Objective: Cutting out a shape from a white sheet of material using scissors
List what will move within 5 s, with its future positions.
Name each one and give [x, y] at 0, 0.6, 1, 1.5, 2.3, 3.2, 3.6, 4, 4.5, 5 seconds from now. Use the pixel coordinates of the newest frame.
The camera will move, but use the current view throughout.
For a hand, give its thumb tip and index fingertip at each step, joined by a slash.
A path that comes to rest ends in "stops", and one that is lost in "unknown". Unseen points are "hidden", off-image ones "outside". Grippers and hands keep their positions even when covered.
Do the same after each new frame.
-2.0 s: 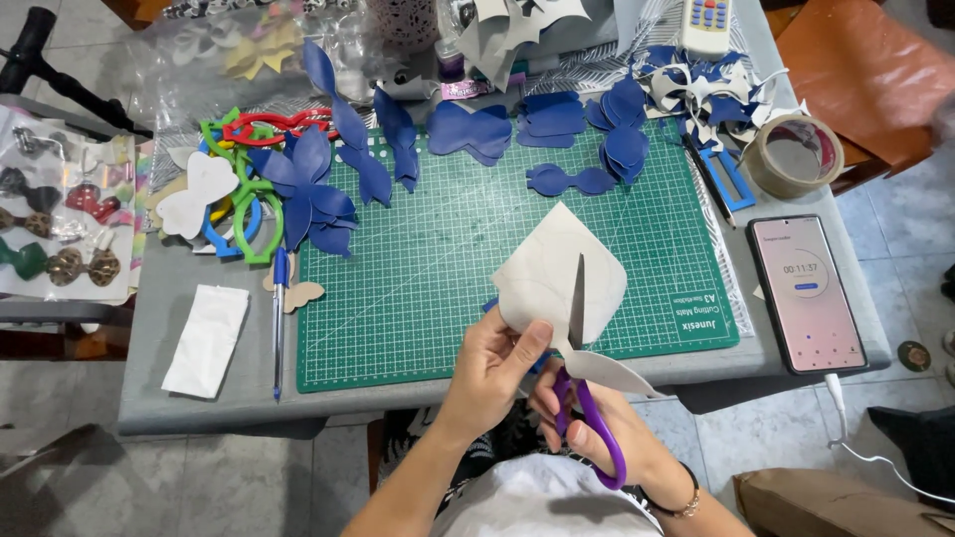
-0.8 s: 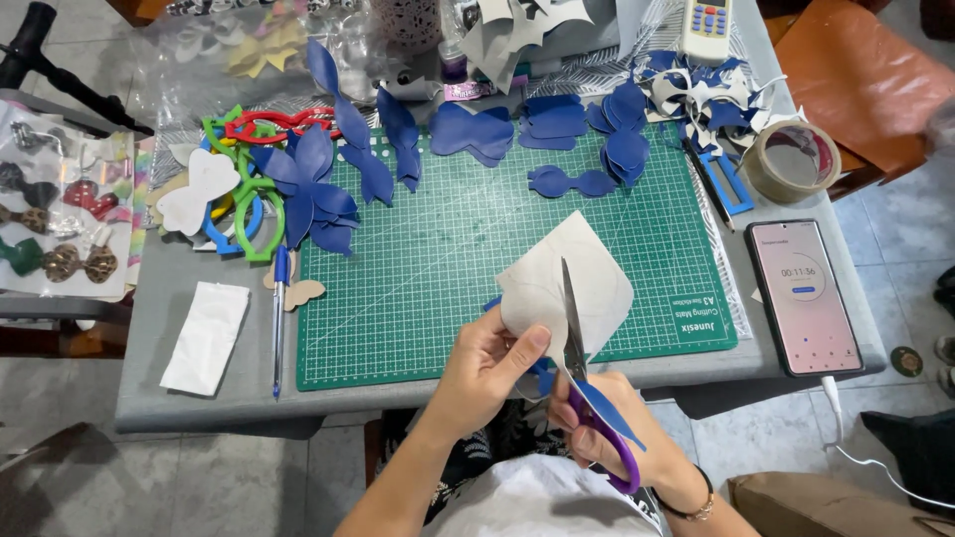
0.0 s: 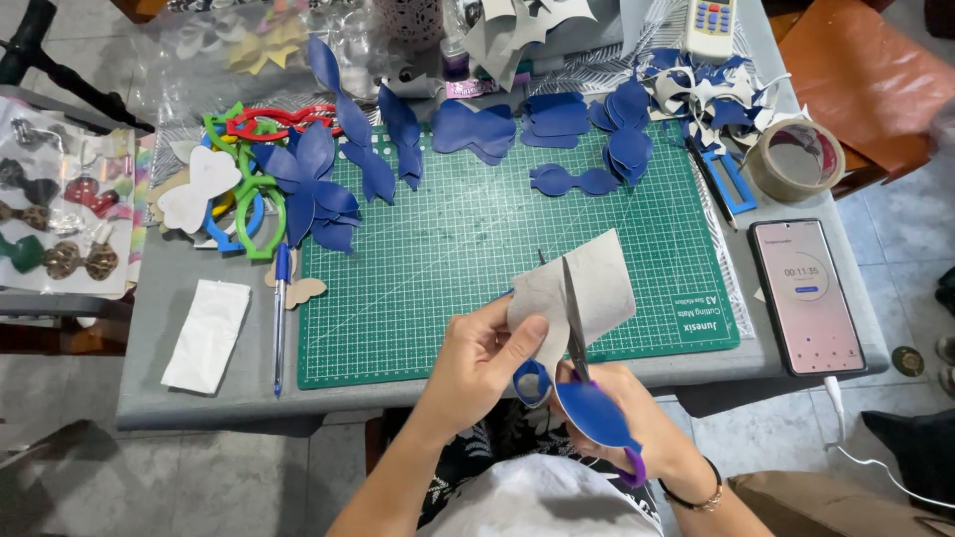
purple-handled scissors: [579, 367] [589, 372] [594, 377] [590, 369] [593, 376] [588, 381] [583, 388] [585, 366] [605, 348] [584, 306]
white sheet with blue backing: [594, 286] [607, 303] [606, 307] [611, 309] [610, 332] [611, 316] [610, 313] [588, 309] [595, 309] [553, 280]
blue and white bow cutout: hidden hidden hidden [556, 360] [545, 368] [562, 361] [563, 362] [535, 355] [514, 341] [487, 265]
left hand: [543, 323]/[551, 341] [555, 335]/[539, 360] [550, 333]/[529, 361] [555, 325]/[537, 353] [555, 338]/[520, 365] [566, 335]/[536, 366] [567, 328]/[541, 363] [547, 325]/[518, 355] [542, 322]/[513, 341] [496, 236]/[490, 258]
right hand: [572, 437]/[571, 425] [590, 444]/[592, 422] [590, 443]/[597, 426] [594, 436]/[582, 415] [603, 442]/[605, 418] [579, 428]/[582, 422] [557, 409]/[555, 423] [578, 426]/[595, 406] [600, 410]/[631, 391] [557, 344]/[591, 348]

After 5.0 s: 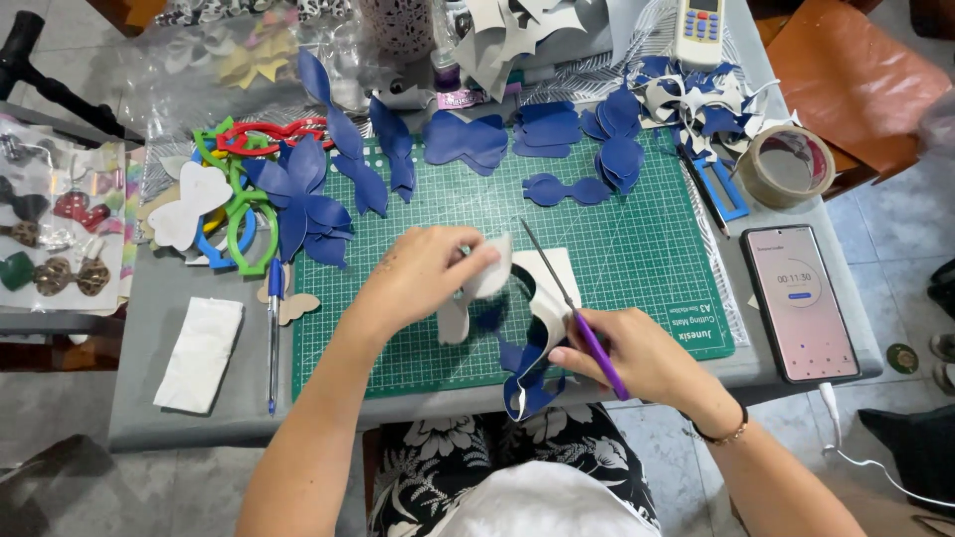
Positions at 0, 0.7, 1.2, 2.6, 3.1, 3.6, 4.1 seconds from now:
purple-handled scissors: [579, 318] [703, 372] [670, 378] [621, 338] [589, 444] stops
white sheet with blue backing: [548, 291] [521, 302] [521, 302] [535, 341] [542, 321] stops
blue and white bow cutout: [480, 280] [559, 189] stops
left hand: [489, 251]/[484, 272] [543, 268]/[540, 230] [521, 268]/[572, 228] [546, 388]/[535, 329] [561, 372]/[544, 318] [567, 379]/[540, 329] [567, 376]/[540, 329]
right hand: [552, 357]/[587, 360] [656, 392]/[684, 413] [626, 401]/[659, 416] [577, 375]/[586, 373] [572, 500]/[588, 480] [568, 495]/[588, 469] [566, 489]/[591, 471]

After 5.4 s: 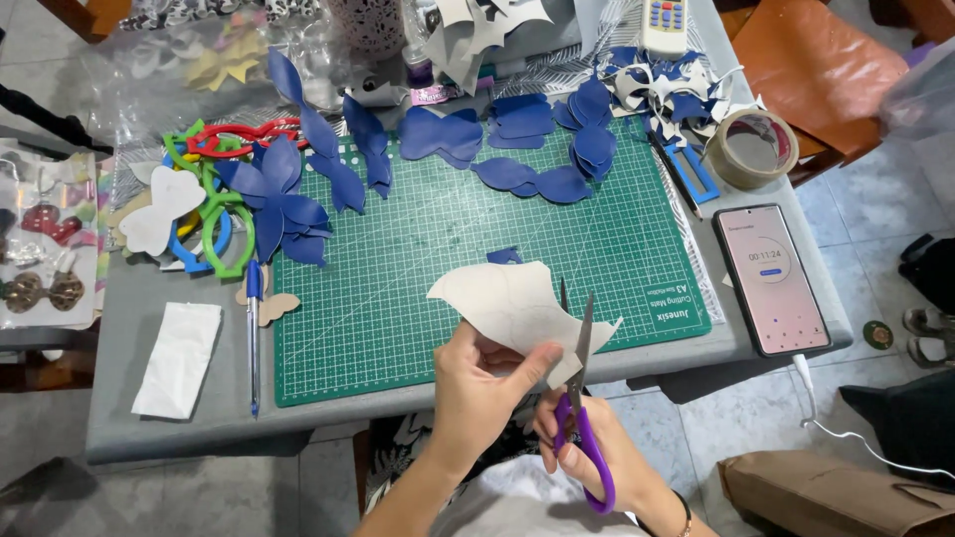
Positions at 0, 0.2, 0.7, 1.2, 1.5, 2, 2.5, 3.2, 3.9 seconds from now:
purple-handled scissors: [576, 397] [576, 394] [578, 403] [580, 402] [583, 405] [577, 401] [584, 406] stops
white sheet with blue backing: [513, 306] [512, 306] [510, 306] [514, 308] [516, 309] [517, 307] [518, 308] [524, 320] [541, 326]
left hand: [557, 354]/[525, 326] [556, 353]/[521, 334] [547, 351]/[520, 323] [550, 363]/[525, 321] [546, 364]/[522, 321] [542, 354]/[516, 303] [541, 355]/[520, 304] [542, 371]/[532, 322] [546, 369]/[547, 316]
right hand: [560, 449]/[553, 441] [564, 448]/[554, 441] [566, 448]/[568, 452] [572, 448]/[575, 445] [571, 455]/[582, 450] [573, 461]/[574, 449] [571, 460]/[588, 455] [587, 469]/[601, 454] [593, 474]/[601, 450]

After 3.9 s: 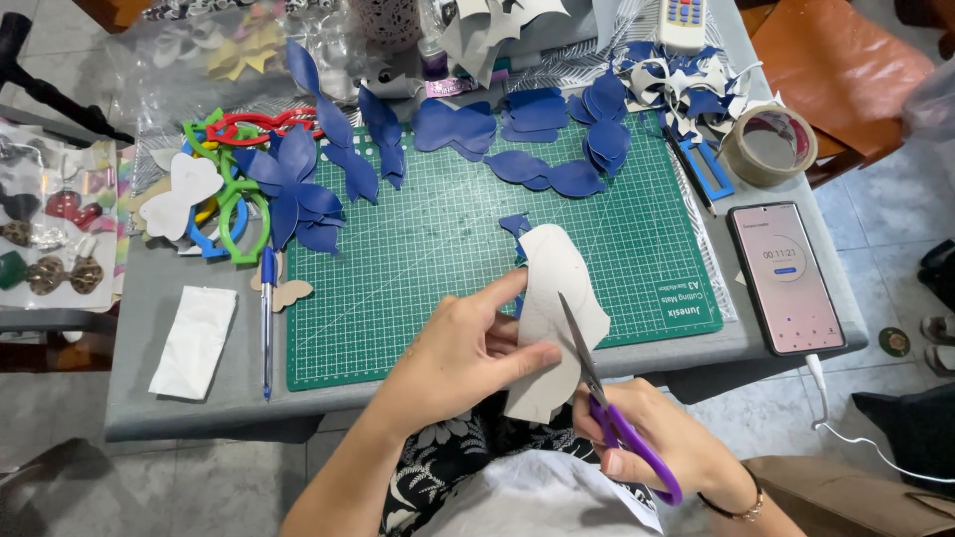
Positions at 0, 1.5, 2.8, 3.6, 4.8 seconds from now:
purple-handled scissors: [601, 403] [608, 392] [599, 439] [591, 404] [597, 353]
white sheet with blue backing: [555, 316] [564, 326] [563, 339] [583, 344] [582, 350]
left hand: [560, 359]/[562, 306] [556, 341]/[570, 291] [562, 336]/[551, 315] [580, 341]/[579, 358] [580, 334]/[564, 259]
right hand: [605, 463]/[613, 442] [601, 449]/[624, 437] [572, 445]/[590, 456] [565, 430]/[571, 428] [570, 430]/[585, 433]

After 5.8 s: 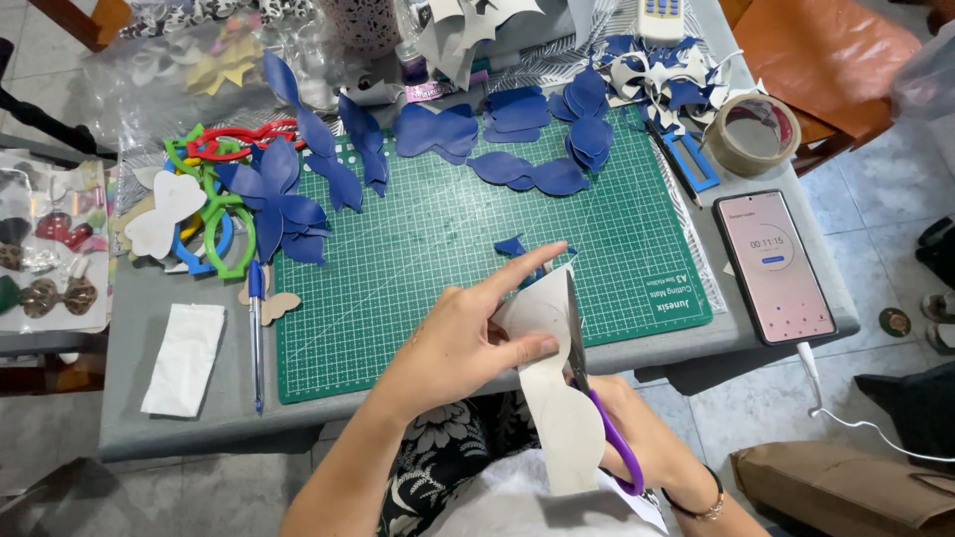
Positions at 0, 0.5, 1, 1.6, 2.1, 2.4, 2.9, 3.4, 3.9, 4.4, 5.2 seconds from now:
purple-handled scissors: [582, 380] [584, 390] [578, 385] [582, 393] [583, 392] [589, 393] [594, 391] [600, 385] [584, 398] [578, 368] [575, 269]
white sheet with blue backing: [552, 373] [544, 372] [542, 366] [538, 352] [545, 354] [540, 364] [542, 371] [543, 366] [553, 379] [547, 355] [517, 297]
left hand: [555, 345]/[563, 245] [551, 352]/[557, 249] [559, 330]/[541, 346] [555, 335]/[537, 350] [555, 339]/[536, 365] [552, 340]/[548, 355] [557, 351]/[558, 358] [556, 343]/[553, 350] [560, 333]/[560, 352] [550, 308]/[550, 326] [521, 339]/[529, 354]
right hand: [565, 433]/[586, 427] [565, 433]/[583, 435] [566, 432]/[582, 426] [567, 434]/[595, 434] [561, 439]/[591, 432] [567, 438]/[599, 433] [580, 435]/[607, 422] [586, 425]/[611, 421] [562, 422]/[546, 427] [557, 391]/[573, 400] [534, 312]/[531, 315]

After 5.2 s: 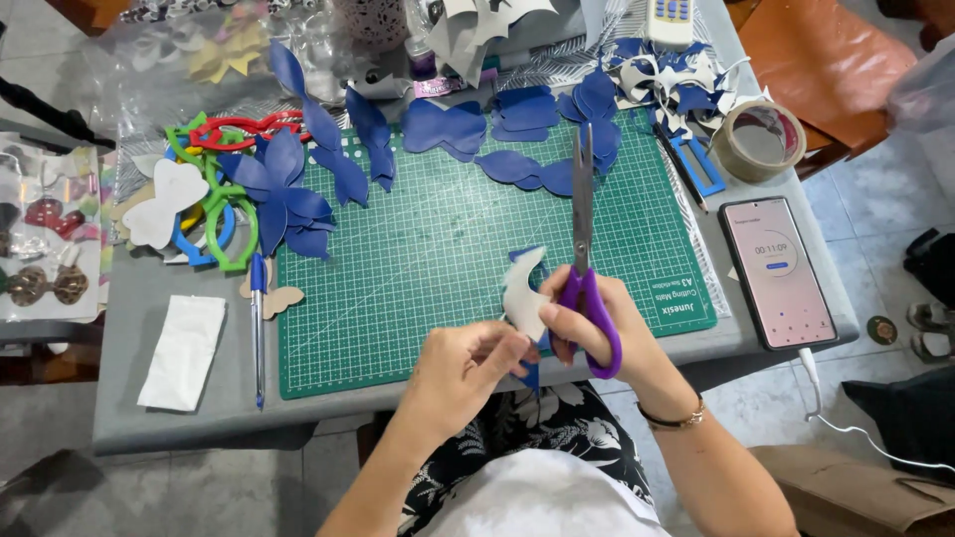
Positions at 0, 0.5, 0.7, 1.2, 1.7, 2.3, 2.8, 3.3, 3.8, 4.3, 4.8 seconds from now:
purple-handled scissors: [582, 272] [580, 291] [591, 331] [539, 396] [544, 394] [549, 397] [551, 391] [553, 396] [558, 388] [565, 395] [568, 394]
white sheet with blue backing: [524, 298] [503, 296] [496, 288] [499, 291] [504, 293] [502, 298] [504, 315] [507, 314] [490, 294] [488, 288] [499, 289]
left hand: [528, 340]/[533, 355] [512, 323]/[508, 304] [500, 320]/[498, 306] [507, 326]/[503, 324] [516, 336]/[514, 333] [527, 346]/[531, 335] [534, 351]/[534, 355] [529, 351]/[530, 338] [536, 341]/[505, 329] [530, 341]/[499, 322] [536, 356]/[510, 317]
right hand: [540, 313]/[537, 316] [532, 327]/[532, 327] [556, 366]/[562, 378] [523, 452]/[541, 430] [524, 449]/[550, 431] [533, 454]/[548, 437] [538, 449]/[535, 434] [539, 448]/[549, 442] [549, 445]/[547, 429] [553, 447]/[561, 439] [565, 451]/[568, 434]

